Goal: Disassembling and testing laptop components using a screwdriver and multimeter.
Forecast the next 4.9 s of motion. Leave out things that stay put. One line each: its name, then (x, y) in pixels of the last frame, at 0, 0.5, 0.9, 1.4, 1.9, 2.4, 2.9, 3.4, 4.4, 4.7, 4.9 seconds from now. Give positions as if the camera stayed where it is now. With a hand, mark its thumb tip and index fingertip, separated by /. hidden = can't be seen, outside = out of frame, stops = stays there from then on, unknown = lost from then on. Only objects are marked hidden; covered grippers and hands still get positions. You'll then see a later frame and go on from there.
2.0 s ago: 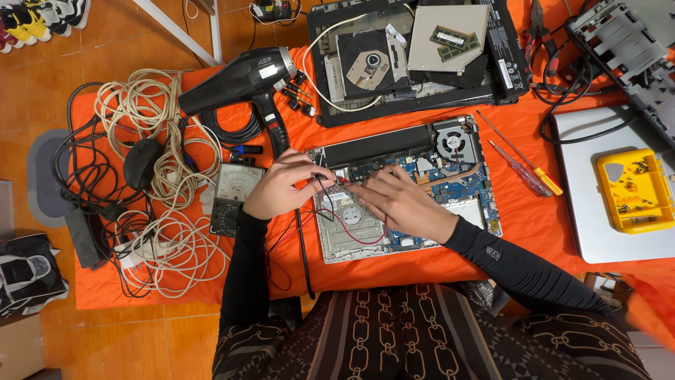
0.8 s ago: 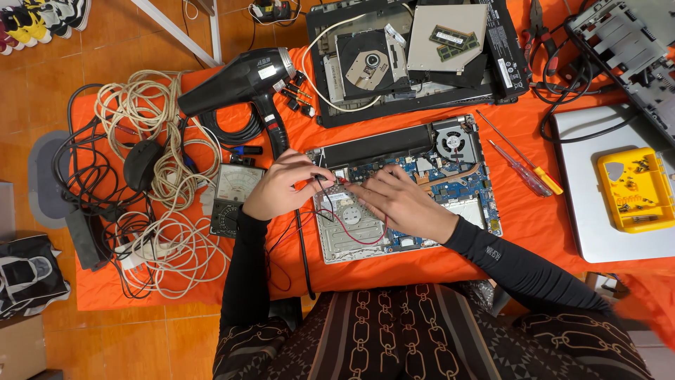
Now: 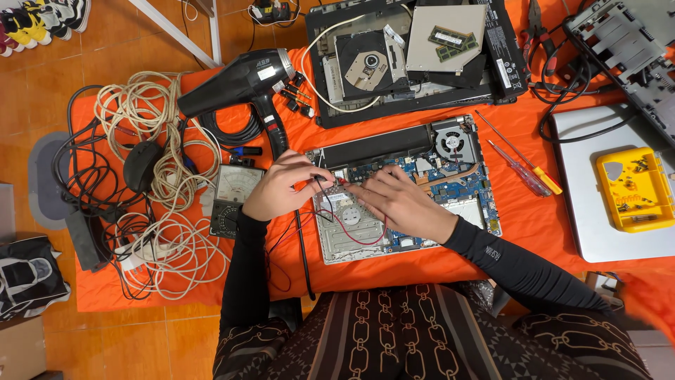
black multimeter probe: (319, 177) (318, 178) (318, 178) (319, 178) (319, 177) (318, 177) (320, 177) (319, 177) (314, 184) (305, 180) (297, 146)
left hand: (327, 187)/(330, 179) (327, 187)/(330, 180) (327, 187)/(331, 180) (327, 187)/(331, 180) (328, 187)/(331, 180) (327, 187)/(330, 180) (327, 187)/(331, 180) (327, 187)/(331, 179) (332, 191)/(335, 183) (325, 186)/(327, 177) (312, 163)/(310, 152)

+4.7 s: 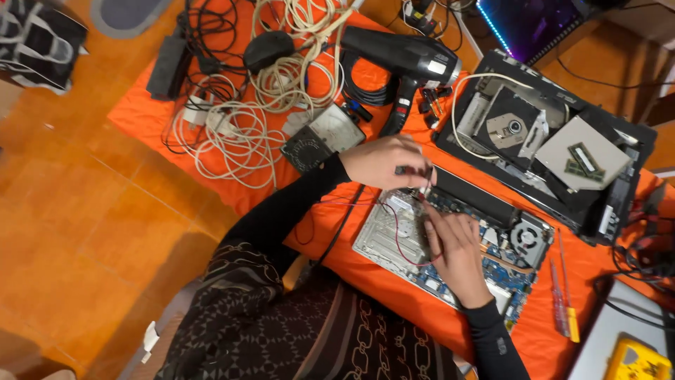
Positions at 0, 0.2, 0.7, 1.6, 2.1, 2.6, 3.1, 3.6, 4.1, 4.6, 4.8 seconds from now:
black multimeter probe: (411, 171) (434, 141) (437, 155) (442, 179) stops
red multimeter probe: (423, 201) (433, 202) (442, 205) (434, 205) stops
left hand: (426, 188)/(431, 182) (434, 162)/(439, 153) (438, 165)/(444, 156) (441, 193)/(441, 182) (438, 196)/(439, 185) (437, 199)/(436, 187) (437, 198)/(434, 185) (441, 196)/(447, 189) (439, 194)/(446, 186) (440, 193)/(443, 184) (438, 197)/(438, 188)
right hand: (427, 225)/(428, 204) (432, 226)/(433, 204) (442, 229)/(442, 208) (438, 232)/(435, 210) (436, 233)/(433, 212) (434, 236)/(433, 214) (434, 236)/(434, 213) (439, 237)/(437, 213) (441, 234)/(439, 208) stops

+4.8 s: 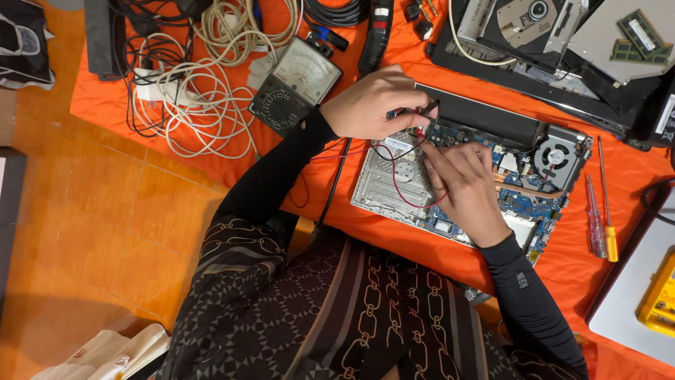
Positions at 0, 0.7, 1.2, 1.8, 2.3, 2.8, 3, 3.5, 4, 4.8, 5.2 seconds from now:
right hand: (427, 167)/(424, 144) (427, 167)/(421, 142) (427, 169)/(422, 144) (422, 174)/(421, 151) (432, 174)/(428, 148) (437, 174)/(429, 141) (441, 178)/(429, 141) (440, 177)/(428, 142) stops

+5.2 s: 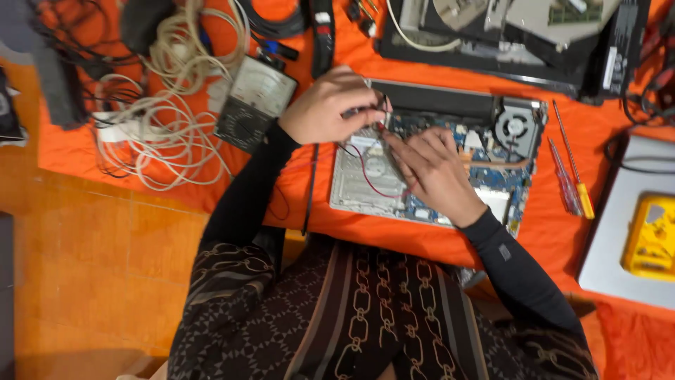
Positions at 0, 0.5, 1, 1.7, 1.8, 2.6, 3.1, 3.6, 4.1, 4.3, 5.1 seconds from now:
black multimeter probe: (374, 106) (373, 118) (356, 126) (391, 135) (393, 134) (388, 143) (363, 123) (162, 48) (192, 49) (202, 50) (202, 50)
red multimeter probe: (382, 130) (383, 142) (420, 149) (406, 175) (405, 174) (414, 158) (391, 122) (171, 37) (201, 39) (212, 40) (212, 40)
left hand: (381, 124)/(375, 112) (382, 129)/(381, 116) (375, 133)/(379, 125) (390, 150)/(401, 141) (391, 152)/(399, 142) (394, 154)/(406, 140) (389, 128)/(390, 110) (176, 38)/(165, 29) (241, 95)/(240, 58) (352, 130)/(355, 91) (365, 129)/(360, 109)
right hand: (405, 164)/(387, 136) (400, 173)/(386, 147) (415, 158)/(412, 141) (403, 173)/(398, 151) (404, 175)/(398, 152) (413, 160)/(418, 149) (411, 142)/(421, 116) (442, 131)/(447, 115) (515, 161)/(526, 144) (554, 158)/(567, 142) (593, 154)/(608, 127)

